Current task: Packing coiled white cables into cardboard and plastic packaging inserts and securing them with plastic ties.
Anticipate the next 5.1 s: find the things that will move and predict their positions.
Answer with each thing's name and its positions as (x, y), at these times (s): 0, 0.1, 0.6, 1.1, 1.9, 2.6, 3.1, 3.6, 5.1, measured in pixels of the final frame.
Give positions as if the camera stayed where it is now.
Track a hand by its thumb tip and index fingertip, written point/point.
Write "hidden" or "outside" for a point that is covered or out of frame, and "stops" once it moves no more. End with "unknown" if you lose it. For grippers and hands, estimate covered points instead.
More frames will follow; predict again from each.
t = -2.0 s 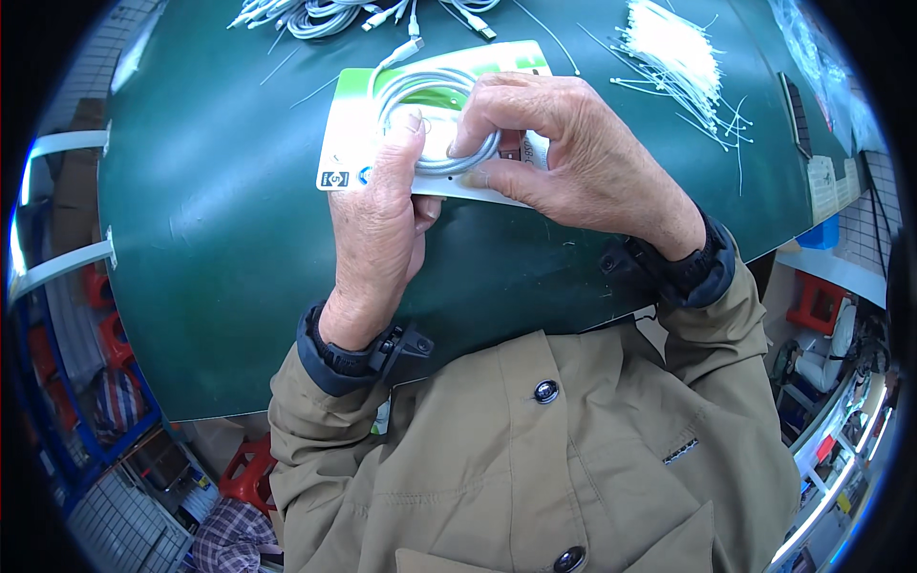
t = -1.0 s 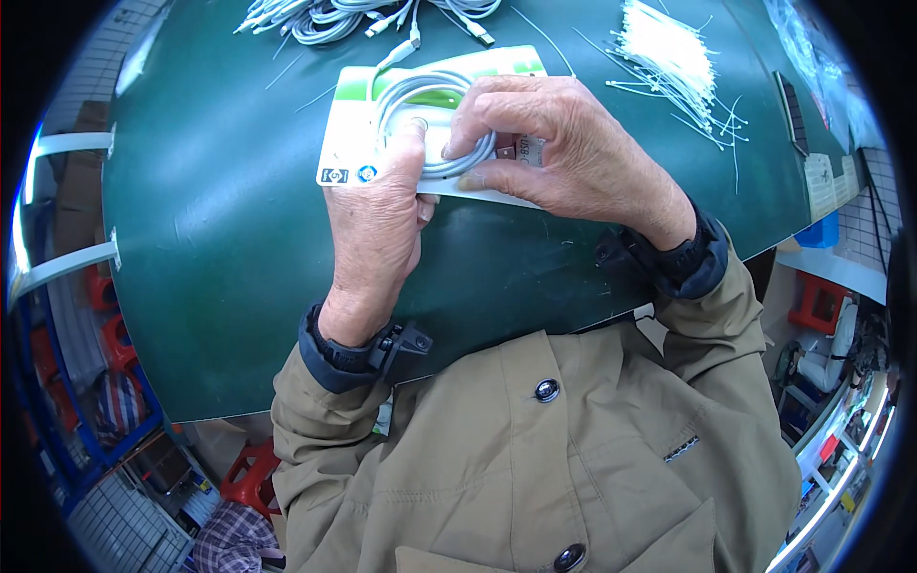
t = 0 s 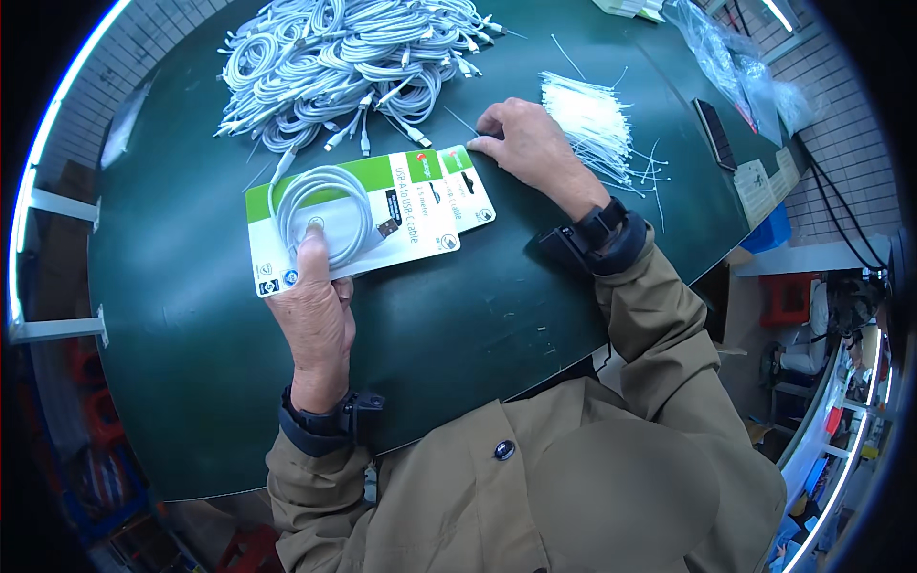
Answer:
green and white packaging card: (352, 219) (349, 218) (346, 228) (452, 291) (510, 368) (515, 384) (517, 383) (518, 376) (367, 179)
coiled white USB cable: (324, 216) (321, 217) (336, 237) (466, 319) (602, 405) (614, 417) (617, 414) (618, 412) (344, 181)
white zip tie: (467, 125) (460, 138) (483, 104) (480, 137) (492, 203) (478, 272) (475, 290) (492, 307) (390, 241)
left hand: (316, 229)/(302, 211) (314, 229)/(300, 211) (323, 253)/(296, 228) (447, 325)/(442, 286) (470, 383)/(492, 343) (491, 390)/(506, 360) (493, 391)/(505, 359) (487, 383)/(496, 350) (330, 188)/(325, 169)
right hand: (476, 137)/(484, 122) (475, 139)/(484, 127) (485, 110)/(489, 108) (475, 126)/(454, 122) (478, 232)/(472, 208) (495, 306)/(480, 278) (482, 314)/(479, 300) (490, 336)/(488, 321) (421, 237)/(406, 231)

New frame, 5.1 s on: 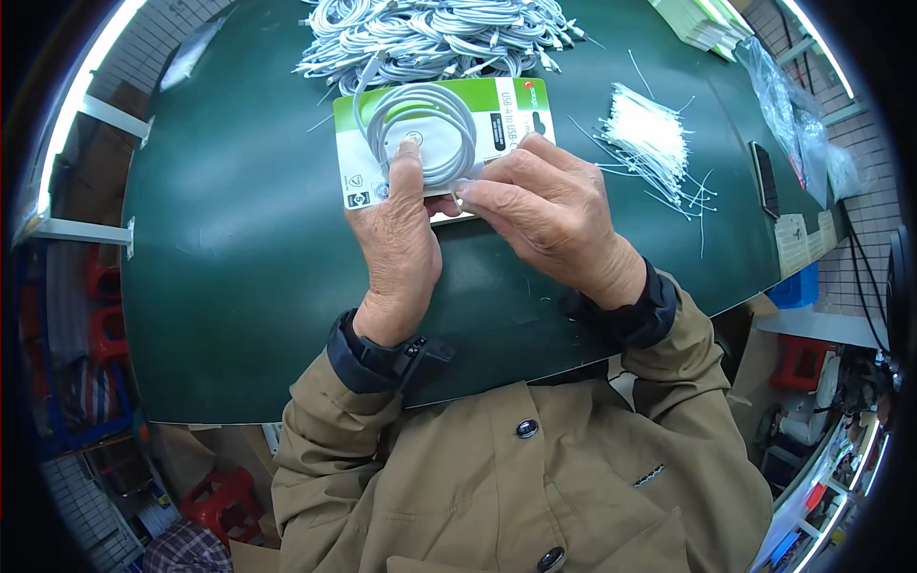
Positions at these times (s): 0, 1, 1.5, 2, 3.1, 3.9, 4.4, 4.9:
green and white packaging card: (444, 139) (448, 141) (453, 154) (453, 148) (443, 138) (452, 146) (460, 154) (451, 148)
coiled white USB cable: (421, 136) (433, 140) (447, 148) (455, 143) (447, 142) (456, 144) (465, 151) (460, 146)
white zip tie: (458, 198) (453, 227) (463, 209) (471, 218) (475, 258) (470, 242) (477, 188) (464, 199)
left hand: (408, 138)/(404, 122) (422, 145)/(415, 131) (435, 158)/(430, 144) (439, 163)/(421, 138) (429, 154)/(405, 126) (435, 168)/(413, 135) (451, 168)/(443, 148) (442, 174)/(411, 136)
right hand: (483, 205)/(474, 194) (466, 217)/(460, 209) (470, 200)/(471, 194) (476, 203)/(477, 196) (460, 237)/(474, 234) (471, 214)/(477, 206) (483, 188)/(486, 181) (476, 207)/(491, 196)

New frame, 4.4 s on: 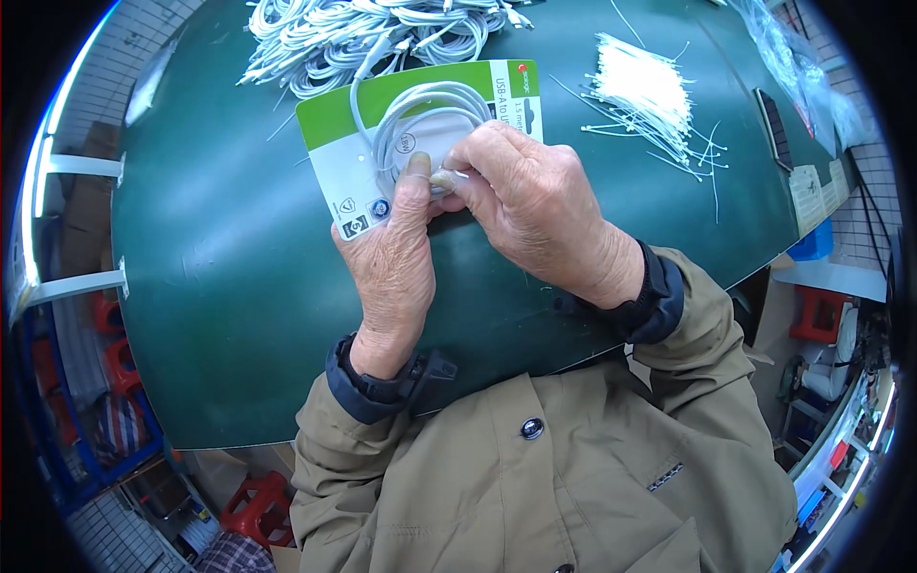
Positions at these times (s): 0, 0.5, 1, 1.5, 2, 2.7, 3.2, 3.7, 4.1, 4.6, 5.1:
green and white packaging card: (424, 140) (414, 134) (412, 130) (416, 132) (409, 133) (409, 134) (409, 137) (431, 146) (429, 146) (426, 140) (461, 146)
coiled white USB cable: (430, 136) (423, 131) (416, 126) (425, 128) (415, 130) (419, 132) (417, 134) (438, 135) (435, 142) (426, 141) (455, 159)
white zip tie: (450, 176) (433, 194) (423, 155) (426, 170) (436, 174) (439, 179) (432, 181) (453, 179) (456, 188) (458, 199) (460, 209)
left hand: (415, 159)/(405, 136) (407, 167)/(367, 129) (401, 146)/(397, 127) (404, 152)/(401, 132) (398, 155)/(389, 130) (402, 157)/(391, 136) (401, 160)/(390, 141) (425, 162)/(420, 141) (420, 167)/(417, 149) (412, 163)/(404, 138) (436, 181)/(414, 131)
right hand: (458, 174)/(458, 167) (450, 200)/(462, 188) (462, 165)/(436, 150) (463, 188)/(424, 179) (474, 198)/(451, 184) (469, 192)/(444, 189) (467, 199)/(441, 196) (468, 174)/(451, 159) (472, 188)/(459, 185) (469, 170)/(462, 157) (550, 144)/(516, 124)

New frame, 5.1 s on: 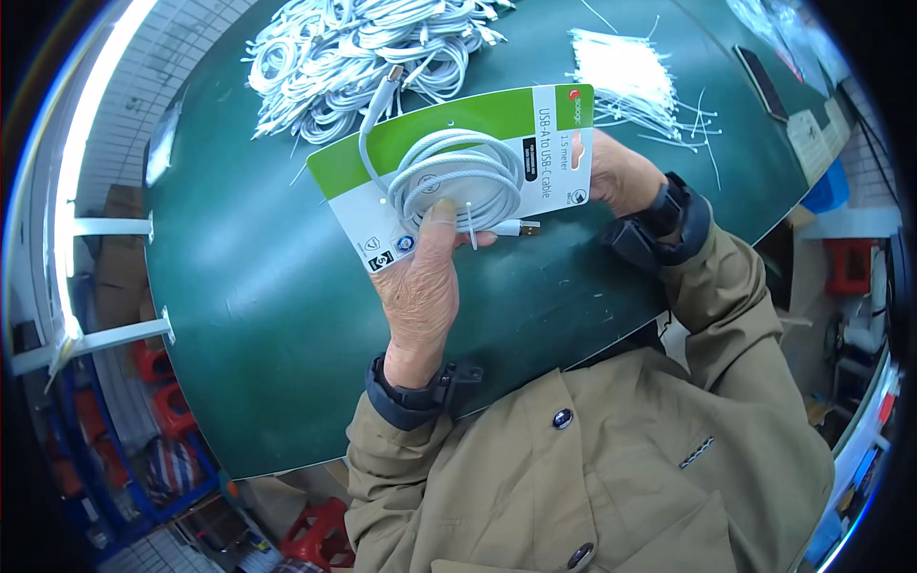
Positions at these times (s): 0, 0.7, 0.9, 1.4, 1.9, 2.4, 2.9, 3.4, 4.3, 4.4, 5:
green and white packaging card: (458, 169) (473, 178) (476, 181) (484, 182) (492, 215) (486, 215) (487, 213) (432, 171) (448, 168) (450, 174) (462, 227)
coiled white USB cable: (456, 182) (470, 188) (472, 189) (479, 184) (483, 226) (482, 222) (481, 228) (422, 173) (447, 171) (448, 179) (467, 237)
white zip tie: (470, 225) (482, 228) (485, 225) (495, 226) hidden hidden hidden hidden (460, 213) (461, 219) hidden
left hand: (441, 204)/(416, 162) (456, 207)/(428, 163) (460, 208)/(435, 167) (468, 211)/(447, 172) (498, 247)/(477, 203) (497, 242)/(471, 201) (470, 228)/(447, 200) (424, 197)/(411, 177) (380, 215)/(325, 176) (378, 213)/(310, 170) (444, 243)/(432, 185)
right hand: (540, 151)/(507, 139) (547, 200)/(518, 173) (551, 203)/(519, 169) (555, 227)/(517, 210) (457, 201)/(457, 196) (455, 191)/(460, 188) (494, 180)/(498, 180) (488, 125)/(472, 110) (504, 119)/(493, 108) (502, 127)/(493, 115) (478, 211)/(469, 179)

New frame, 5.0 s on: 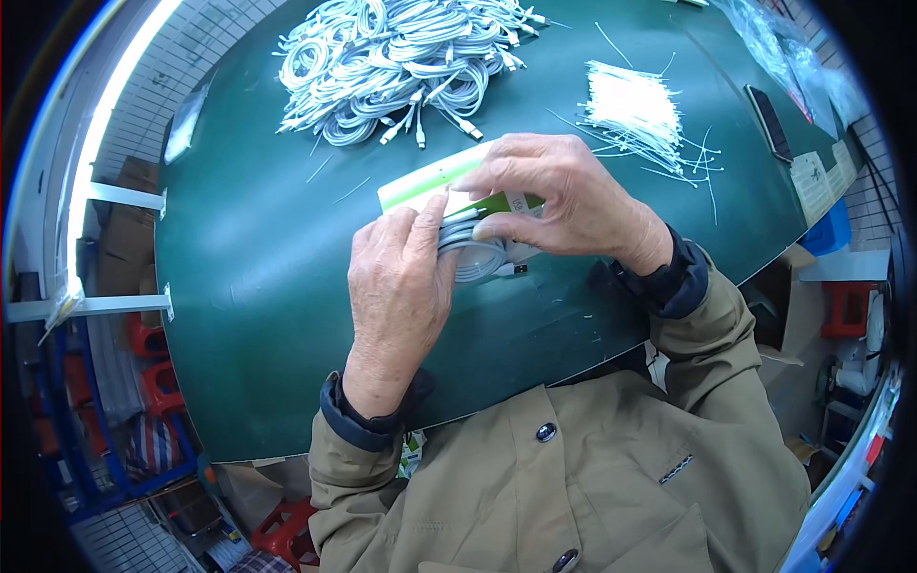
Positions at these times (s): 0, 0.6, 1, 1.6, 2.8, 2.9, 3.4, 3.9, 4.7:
green and white packaging card: (466, 236) (474, 232) (477, 236) (471, 234) (484, 226) (487, 228) (527, 245) (528, 251) (527, 254)
coiled white USB cable: (470, 246) (471, 240) (477, 243) (474, 245) (469, 238) (471, 242) (504, 262) (516, 267) (515, 268)
white zip tie: hidden hidden hidden hidden hidden hidden hidden (612, 65) (542, 145)
left hand: (447, 251)/(442, 195) (451, 248)/(446, 215) (452, 248)/(448, 233) (448, 254)/(448, 241) (436, 231)/(429, 218) (435, 235)/(427, 223) (474, 265)/(473, 253) (481, 270)/(482, 260) (481, 273)/(487, 263)
right hand: (483, 222)/(477, 192) (490, 214)/(501, 200) (495, 228)/(495, 209) (498, 234)/(499, 217) (607, 120)/(612, 106) (606, 119)/(611, 106) (594, 109)/(594, 107) (600, 70)/(613, 56) (534, 119)/(519, 102)

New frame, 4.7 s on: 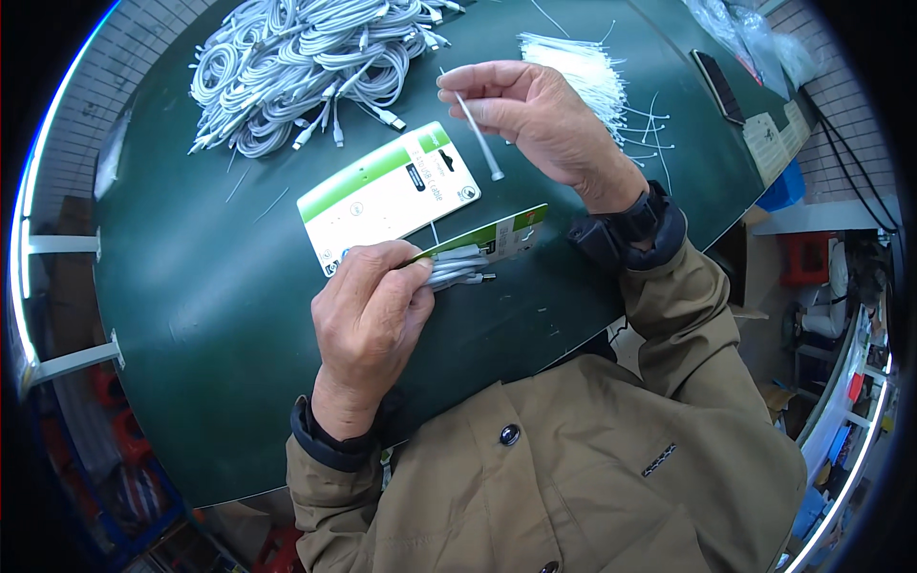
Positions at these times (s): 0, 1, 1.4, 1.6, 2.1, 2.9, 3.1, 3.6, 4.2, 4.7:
green and white packaging card: (466, 251) (462, 243) (463, 246) (463, 245) (464, 247) (471, 251) (466, 254) (434, 277) (433, 283) (431, 285)
coiled white USB cable: (454, 268) (454, 264) (454, 265) (454, 264) (456, 267) (463, 271) (461, 275) (428, 289) (428, 274) (422, 283)
white zip tie: (473, 126) (417, 163) (410, 175) (411, 178) (415, 210) (455, 278) (421, 226) (398, 235) (395, 228) (390, 227)
left hand: (417, 277)/(422, 267) (414, 270)/(415, 268) (415, 273)/(414, 273) (415, 273)/(414, 273) (416, 276)/(417, 275) (425, 279)/(425, 280) (420, 280)/(422, 279) (394, 276)/(387, 262) (393, 268)/(393, 251) (393, 272)/(392, 253)
right hand: (462, 98)/(444, 81) (412, 190)/(421, 196) (407, 215)/(423, 219) (410, 223)/(425, 221) (407, 219)/(412, 225) (422, 245)/(419, 245) (423, 244)/(404, 239) (431, 186)/(406, 163) (426, 254)/(394, 223) (399, 251)/(394, 227)

